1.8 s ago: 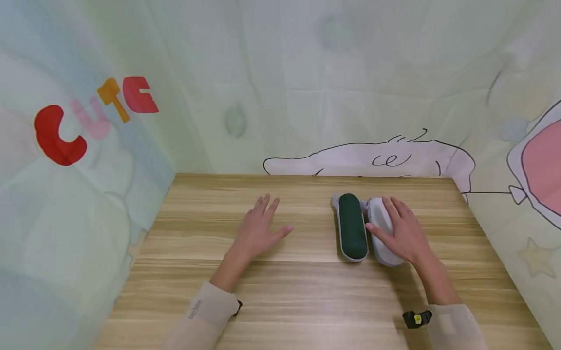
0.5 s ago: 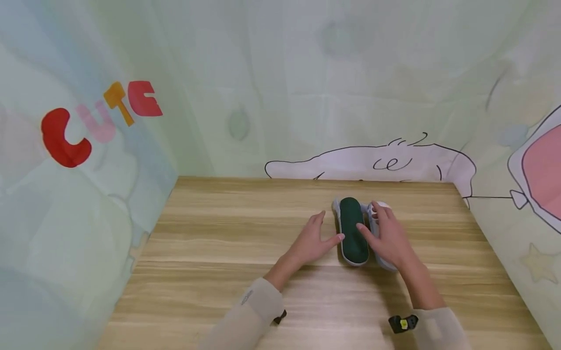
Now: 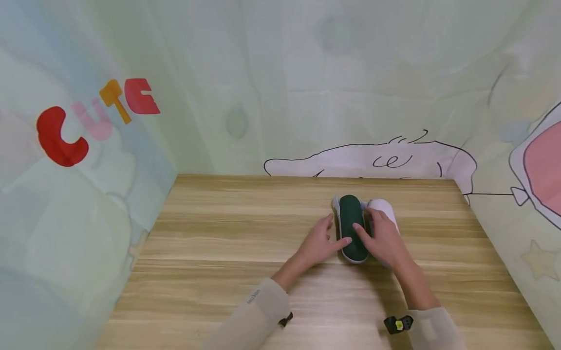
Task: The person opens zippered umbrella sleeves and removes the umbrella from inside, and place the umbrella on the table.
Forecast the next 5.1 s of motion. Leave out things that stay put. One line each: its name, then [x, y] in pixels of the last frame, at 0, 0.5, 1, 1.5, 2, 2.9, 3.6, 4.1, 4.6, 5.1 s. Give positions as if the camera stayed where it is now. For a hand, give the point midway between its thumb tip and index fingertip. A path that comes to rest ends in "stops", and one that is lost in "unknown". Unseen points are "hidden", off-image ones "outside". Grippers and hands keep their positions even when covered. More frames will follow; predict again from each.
dark green zippered umbrella case: [352, 228] [353, 228] [351, 227] [345, 227] [331, 227] [312, 228] [303, 227] stops
left hand: [330, 223] [338, 225] [337, 224] [332, 223] [318, 224] [300, 223] [290, 219] stops
right hand: [350, 215] [347, 216] [346, 216] [342, 216] [330, 218] [310, 219] [301, 218] [305, 217] [312, 213] [314, 212]

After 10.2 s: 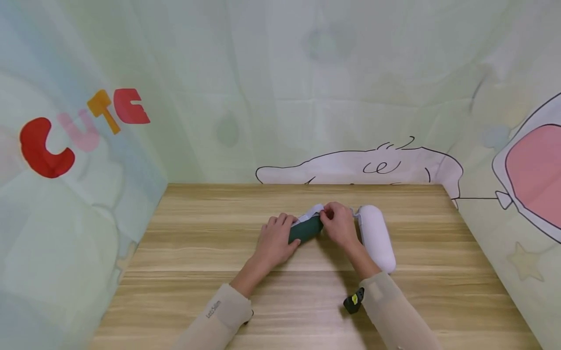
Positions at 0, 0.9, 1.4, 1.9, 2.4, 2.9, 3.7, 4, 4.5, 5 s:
left hand: [289, 230] [288, 229] [288, 229] [288, 229] [288, 229] [289, 229] [287, 226] [289, 225] [286, 221] [284, 218]

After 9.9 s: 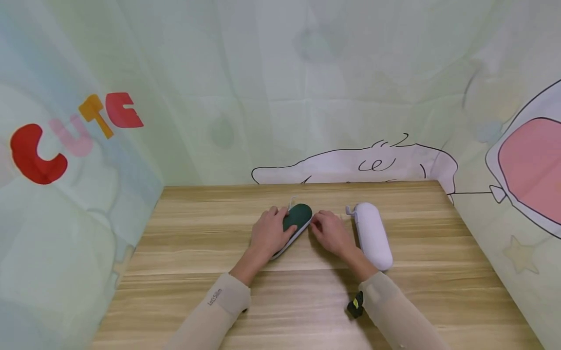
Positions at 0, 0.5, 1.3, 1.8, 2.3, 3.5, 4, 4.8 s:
left hand: [282, 219] [282, 218] [294, 223] stops

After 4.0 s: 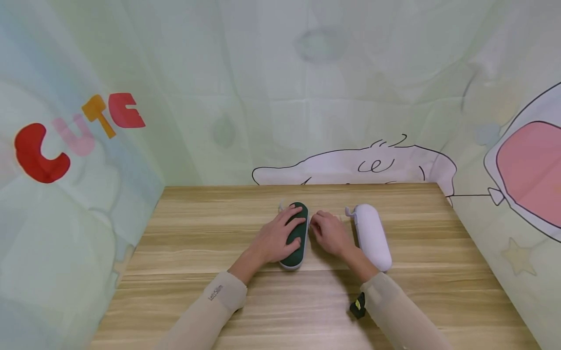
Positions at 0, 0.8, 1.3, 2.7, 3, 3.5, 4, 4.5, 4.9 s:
right hand: [300, 226] [299, 229] [299, 232] [298, 242] [297, 244] [297, 247] stops

